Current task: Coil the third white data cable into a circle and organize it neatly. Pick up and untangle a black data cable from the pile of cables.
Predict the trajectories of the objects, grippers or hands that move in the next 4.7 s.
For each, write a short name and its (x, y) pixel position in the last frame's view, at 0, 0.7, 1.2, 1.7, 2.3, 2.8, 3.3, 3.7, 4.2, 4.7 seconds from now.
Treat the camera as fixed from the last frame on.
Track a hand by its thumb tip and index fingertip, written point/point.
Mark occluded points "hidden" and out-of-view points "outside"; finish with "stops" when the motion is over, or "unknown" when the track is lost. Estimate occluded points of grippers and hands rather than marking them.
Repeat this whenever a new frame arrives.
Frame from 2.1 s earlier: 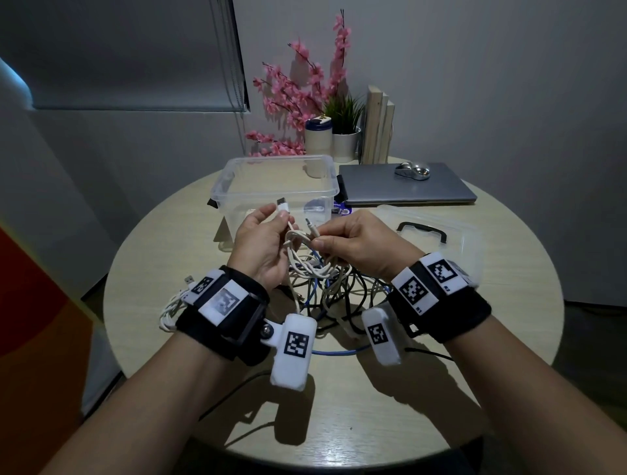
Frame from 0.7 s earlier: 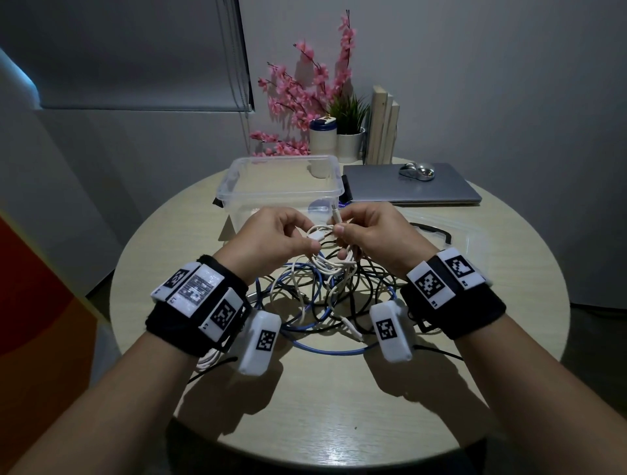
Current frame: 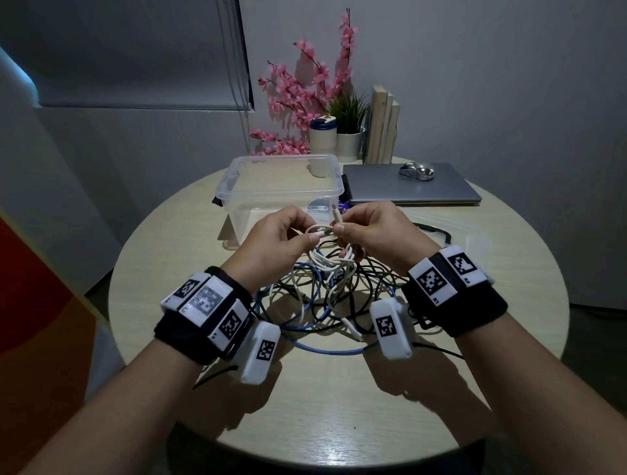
coiled white USB cable: (329, 249) (326, 239) (315, 237) (317, 254) (286, 265) (183, 279) (150, 294) (157, 294) hidden hidden
blue network cable: (312, 299) (312, 299) (312, 299) (312, 299) (312, 299) (312, 299) (312, 299) (234, 285) (232, 286) (247, 255)
left hand: (318, 235)/(317, 233) (307, 224)/(313, 217) (306, 208)/(317, 205) (317, 222)/(320, 227) (277, 246)/(276, 239) (169, 266)/(165, 262) (131, 295)/(137, 282) (138, 280)/(142, 270) (212, 245)/(220, 244) (191, 223)/(200, 221)
right hand: (333, 227)/(331, 234) (334, 220)/(327, 218) (326, 229)/(318, 218) (319, 240)/(321, 234) (291, 246)/(290, 245) (230, 293)/(227, 291) (232, 300)/(231, 296) (231, 282)/(227, 270) (236, 259)/(227, 253) (254, 280)/(266, 259)

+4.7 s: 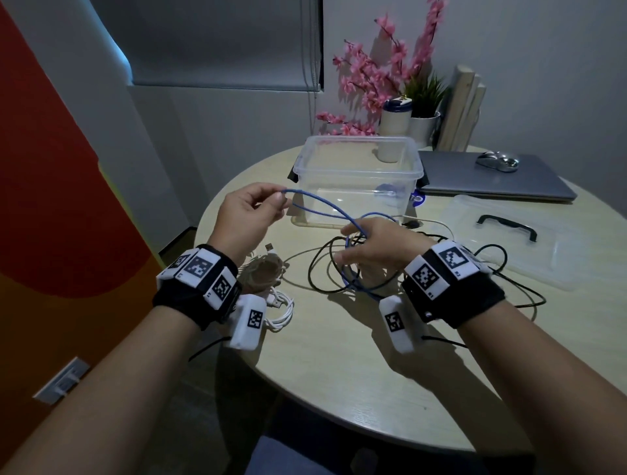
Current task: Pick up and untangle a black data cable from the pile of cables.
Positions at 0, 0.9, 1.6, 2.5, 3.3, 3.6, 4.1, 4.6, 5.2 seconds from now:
black data cable: (338, 266) (355, 244) (348, 175) (357, 185) (385, 217) (384, 204) (356, 187) (391, 235) (424, 248)
blue network cable: (343, 225) (366, 264) (365, 252) (389, 207) (382, 228) (381, 228) (383, 215) (383, 220) (396, 191)
loose white cable: (421, 223) (386, 245) (395, 246) hidden hidden hidden (437, 208) (435, 264) (435, 235)
left hand: (278, 194)/(288, 193) (331, 221)/(330, 225) (297, 123)/(298, 125) (318, 180)/(316, 179) (383, 193)/(382, 202) (368, 162)/(372, 169) (312, 143)/(319, 148) (352, 184)/(355, 164) (403, 246)/(412, 244)
right hand: (332, 254)/(341, 236) (389, 259)/(383, 254) (400, 197)/(394, 207) (413, 159)/(418, 173) (380, 236)/(392, 214) (397, 257)/(404, 241) (420, 265)/(411, 231) (419, 224)/(411, 223) (432, 197)/(426, 199)

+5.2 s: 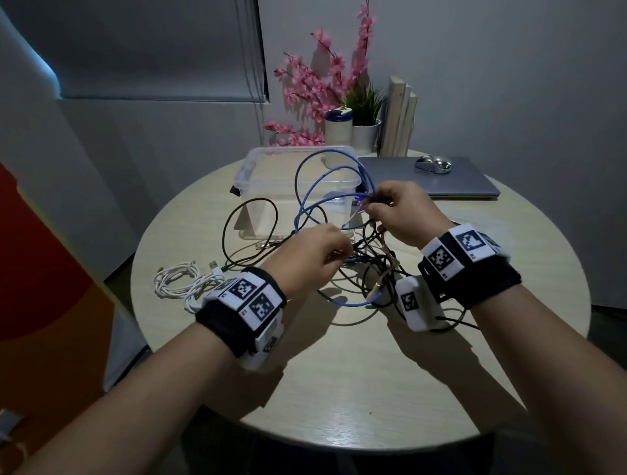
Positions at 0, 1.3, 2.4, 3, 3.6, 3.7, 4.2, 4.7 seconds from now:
black data cable: (358, 255) (332, 245) (342, 250) (330, 245) (328, 249) (324, 249) (320, 260) (325, 273)
blue network cable: (331, 201) (305, 225) (325, 207) (327, 216) (309, 230) (305, 225) (291, 212) (301, 229)
loose white cable: (372, 240) (335, 215) (366, 208) (366, 215) (353, 224) (348, 219) (342, 227) (342, 227)
left hand: (342, 254)/(351, 251) (298, 151)/(309, 160) (336, 247)/(338, 236) (331, 227)/(323, 206) (327, 191)/(330, 171) (328, 186)/(325, 163) (275, 158)/(270, 135) (291, 184)/(271, 183)
right hand: (366, 204)/(360, 206) (341, 202)/(346, 181) (367, 181)/(385, 180) (365, 174)/(360, 195) (349, 209)/(344, 193) (335, 231)/(336, 213) (386, 218)/(381, 220) (340, 210)/(336, 204)

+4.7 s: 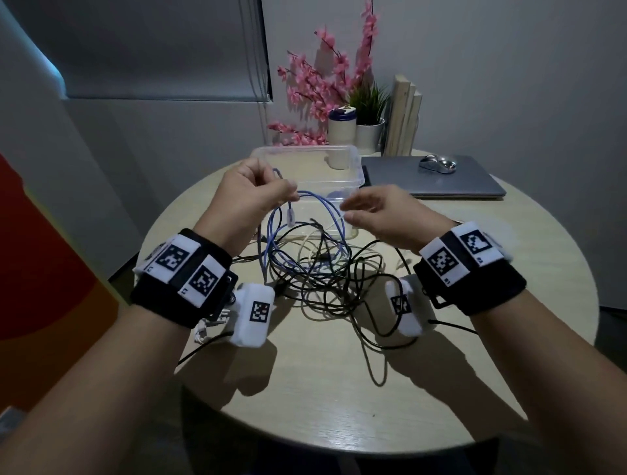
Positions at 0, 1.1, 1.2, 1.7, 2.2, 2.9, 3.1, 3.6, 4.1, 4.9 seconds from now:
black data cable: (328, 274) (329, 288) (332, 288) (332, 274) (342, 259) (325, 254) (327, 256) (326, 260) (326, 262) (332, 267)
blue network cable: (304, 230) (297, 223) (299, 230) (313, 230) (326, 230) (314, 214) (316, 224) (315, 222) (317, 223) (314, 228)
loose white cable: (345, 229) (345, 229) (345, 229) (370, 235) (365, 191) (372, 195) (366, 249) stops
left hand: (294, 184)/(274, 184) (254, 162)/(267, 162) (270, 178)/(283, 180) (293, 209)/(303, 209) (327, 227)/(332, 192) (288, 164)/(294, 166) (295, 181)/(304, 182) (299, 180)/(307, 183) (297, 179)/(303, 177) (295, 221)/(307, 216)
right hand: (343, 210)/(339, 205) (350, 262)/(360, 264) (350, 267)/(360, 268) (359, 204)/(357, 217) (364, 168)/(360, 161) (391, 194)/(375, 154) (367, 179)/(345, 167) (342, 215)/(334, 215) (346, 231)/(339, 232) (359, 204)/(347, 200)

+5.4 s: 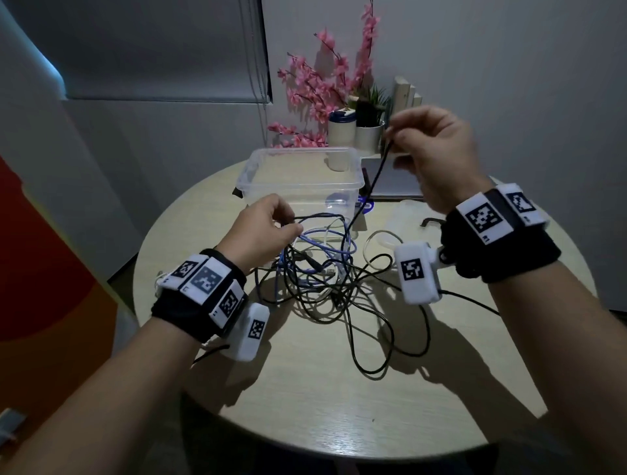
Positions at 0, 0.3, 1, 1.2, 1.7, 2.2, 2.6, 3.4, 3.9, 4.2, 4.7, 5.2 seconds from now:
black data cable: (338, 274) (336, 268) (321, 259) (328, 259) (326, 248) (318, 258) (314, 254) (323, 252) (334, 258) (331, 259) (323, 239) (330, 252)
blue network cable: (318, 253) (318, 253) (318, 253) (318, 253) (310, 237) (310, 248) (309, 242) (312, 228) (333, 228) (329, 232) (311, 224) (325, 226)
loose white cable: (372, 253) (372, 253) (372, 253) (372, 253) (372, 253) (372, 253) (372, 253) (360, 246) (357, 256) (357, 257) (357, 248) (350, 247)
left hand: (301, 221)/(293, 218) (283, 191)/(285, 187) (306, 169)/(307, 154) (311, 215)/(313, 211) (295, 195)/(302, 193) (298, 186)/(295, 183) (288, 173)/(289, 171) (278, 201)/(273, 213) (335, 227)/(329, 218) (313, 207)/(310, 214) (207, 144)/(219, 143) (321, 185)/(327, 176)
right hand: (394, 136)/(393, 125) (419, 138)/(399, 136) (362, 188)/(352, 200) (371, 149)/(358, 161) (379, 177)/(357, 171) (346, 193)/(336, 193) (332, 228)/(328, 229) (361, 201)/(350, 200) (349, 204)/(341, 208) (351, 203)/(343, 208) (368, 209)/(355, 211) (359, 201)/(345, 204)

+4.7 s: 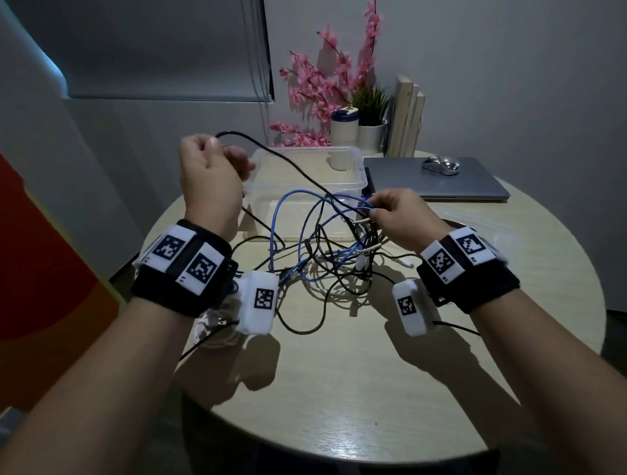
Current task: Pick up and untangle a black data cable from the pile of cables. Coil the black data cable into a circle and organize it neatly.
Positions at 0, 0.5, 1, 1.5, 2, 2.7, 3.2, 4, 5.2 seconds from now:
black data cable: (325, 240) (333, 252) (335, 239) (328, 233) (321, 239) (332, 239) (335, 248) (332, 252) (339, 266)
blue network cable: (313, 225) (328, 227) (330, 219) (314, 221) (310, 236) (313, 229) (327, 235) (325, 234) (332, 246)
loose white cable: (361, 250) (353, 249) (357, 233) (362, 237) (351, 266) stops
left hand: (209, 144)/(221, 143) (324, 186)/(330, 176) (306, 156)/(307, 165) (225, 121)/(234, 130) (249, 112)/(259, 120) (258, 160)/(266, 170) (331, 192)/(330, 186) (302, 198)/(302, 206) (294, 166)/(294, 178)
right hand: (370, 209)/(358, 211) (362, 202)/(347, 204) (367, 188)/(355, 191) (389, 210)/(365, 187) (362, 222)/(334, 217) (362, 188)/(355, 195) (338, 195)/(335, 196) (373, 188)/(377, 195) (346, 185)/(335, 203)

